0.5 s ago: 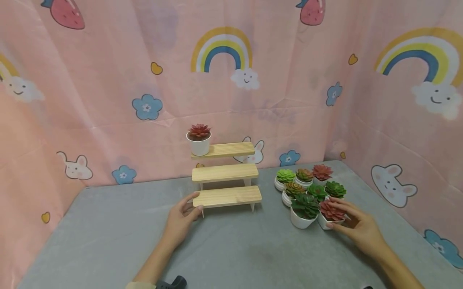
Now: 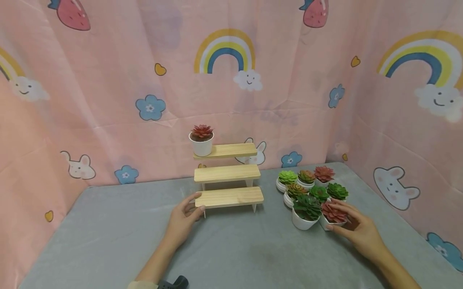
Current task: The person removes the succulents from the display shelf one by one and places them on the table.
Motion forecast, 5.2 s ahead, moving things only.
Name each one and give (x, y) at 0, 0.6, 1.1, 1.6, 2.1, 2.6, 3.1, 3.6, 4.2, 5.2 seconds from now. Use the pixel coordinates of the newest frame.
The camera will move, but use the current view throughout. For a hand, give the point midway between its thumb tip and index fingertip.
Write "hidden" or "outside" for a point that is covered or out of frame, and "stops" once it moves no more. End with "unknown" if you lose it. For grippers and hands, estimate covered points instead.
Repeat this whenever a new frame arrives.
red succulent in round white pot: (202, 140) (202, 140) (202, 140) (202, 140) (202, 140) (202, 141) (202, 141) (204, 142) (230, 158) (345, 190)
right hand: (332, 214) (339, 201) (308, 175) (256, 149) (219, 138) (205, 136) (201, 139) (203, 140) (230, 155) (350, 185)

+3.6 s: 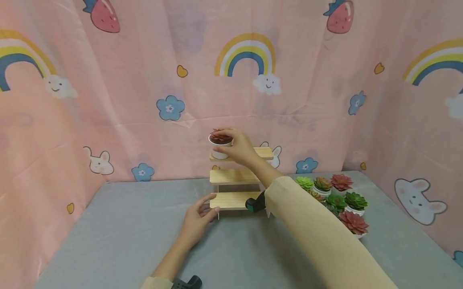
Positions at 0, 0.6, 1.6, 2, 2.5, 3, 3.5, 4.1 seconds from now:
red succulent in round white pot: (221, 144) (247, 161) (367, 199) (391, 211) (390, 221) (378, 226) stops
right hand: (220, 142) (247, 158) (373, 195) (398, 206) (396, 215) (380, 220) stops

